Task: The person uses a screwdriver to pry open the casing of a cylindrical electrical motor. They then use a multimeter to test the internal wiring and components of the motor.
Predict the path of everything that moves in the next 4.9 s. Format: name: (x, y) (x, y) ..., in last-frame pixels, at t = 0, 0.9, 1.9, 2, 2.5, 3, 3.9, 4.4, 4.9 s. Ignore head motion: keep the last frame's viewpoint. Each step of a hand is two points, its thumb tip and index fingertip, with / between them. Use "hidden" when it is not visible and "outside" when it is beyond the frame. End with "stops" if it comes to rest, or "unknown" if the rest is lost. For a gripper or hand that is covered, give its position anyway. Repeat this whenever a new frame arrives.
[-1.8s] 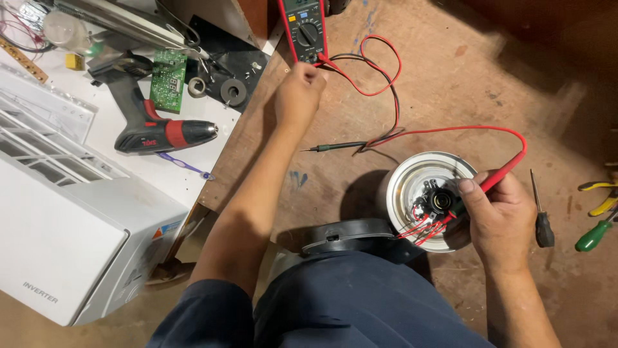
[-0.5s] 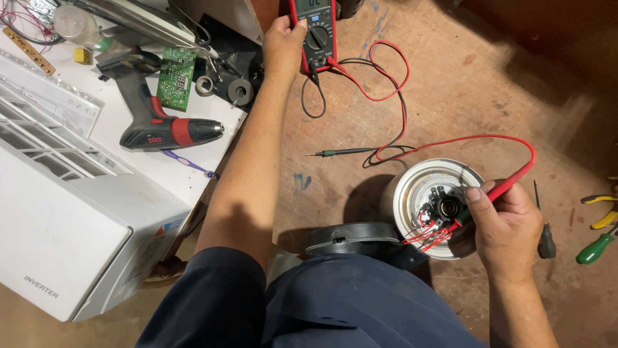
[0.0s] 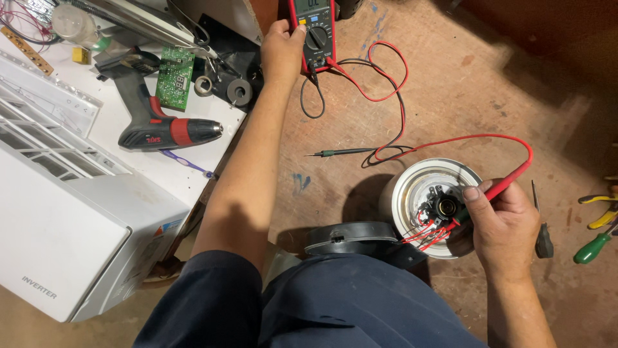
black multimeter probe with green tip: (342, 152) (354, 163) (384, 189) (381, 192) (386, 206) (381, 203) (389, 205) stops
left hand: (301, 25)/(300, 24) (360, 168)/(356, 165) (391, 193)/(386, 182) (389, 195)/(382, 185) (395, 210)/(390, 201) stops
right hand: (470, 187)/(477, 200) (491, 180)/(489, 189) (483, 179)/(488, 188) (481, 180)/(488, 190) (480, 182)/(486, 192) (469, 185)/(482, 195) (471, 189)/(482, 203) stops

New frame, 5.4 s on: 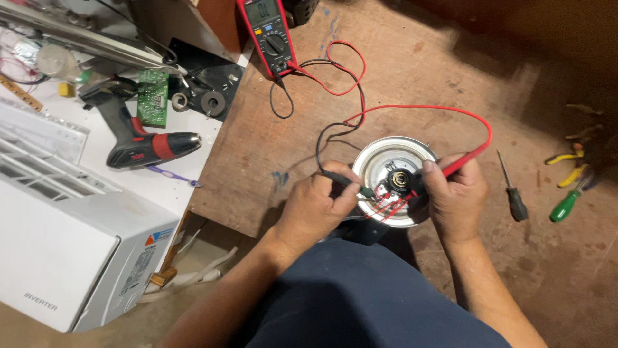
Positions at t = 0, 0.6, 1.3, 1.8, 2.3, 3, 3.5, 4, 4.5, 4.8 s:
steel cylindrical kettle body with exposed wiring: (396, 181) (396, 181) (396, 181) (396, 181) (359, 186) (356, 185) (360, 175) (360, 169) (359, 163) (356, 165)
red multimeter probe: (444, 174) (436, 177) (435, 185) (450, 186) (437, 196) (425, 204) (434, 176) (430, 181) (429, 187) (428, 189)
black multimeter probe with green tip: (348, 183) (353, 188) (358, 204) (340, 193) (313, 154) (321, 125) stops
left hand: (358, 186)/(350, 177) (359, 189)/(350, 182) (359, 203)/(353, 197) (342, 187)/(334, 176) (320, 147)/(319, 139) (358, 181)/(354, 151) (349, 140)/(363, 120) (344, 129)/(359, 114) (340, 125)/(356, 110) (337, 127)/(353, 112)
right hand: (428, 160)/(440, 168) (423, 166)/(433, 174) (422, 175)/(433, 181) (442, 174)/(444, 184) (434, 182)/(426, 187) (431, 187)/(422, 187) (444, 150)/(432, 149) (421, 184)/(435, 169) (424, 188)/(429, 182) (425, 192)/(430, 188)

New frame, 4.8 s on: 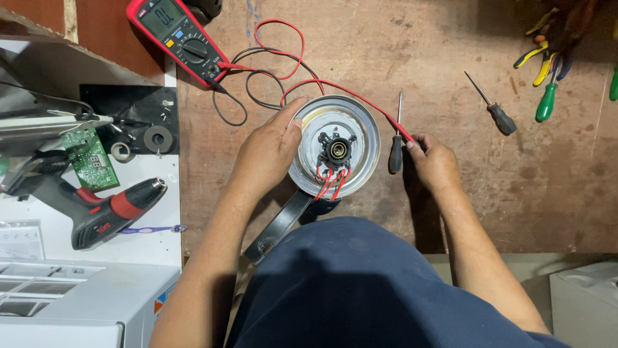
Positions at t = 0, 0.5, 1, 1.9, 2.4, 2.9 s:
steel cylindrical kettle body with exposed wiring: (332, 148) (331, 146) (330, 149) (343, 161) (343, 161) (342, 155)
red multimeter probe: (410, 141) (406, 141) (380, 153) hidden hidden hidden
left hand: (297, 123)/(308, 98) (294, 120)/(304, 96) (293, 122)/(303, 98) (317, 142)/(323, 111) (316, 142)/(322, 110) (313, 138)/(318, 108)
right hand: (409, 146)/(412, 139) (409, 141)/(403, 144) (393, 151)/(394, 136) (373, 164)/(374, 130) stops

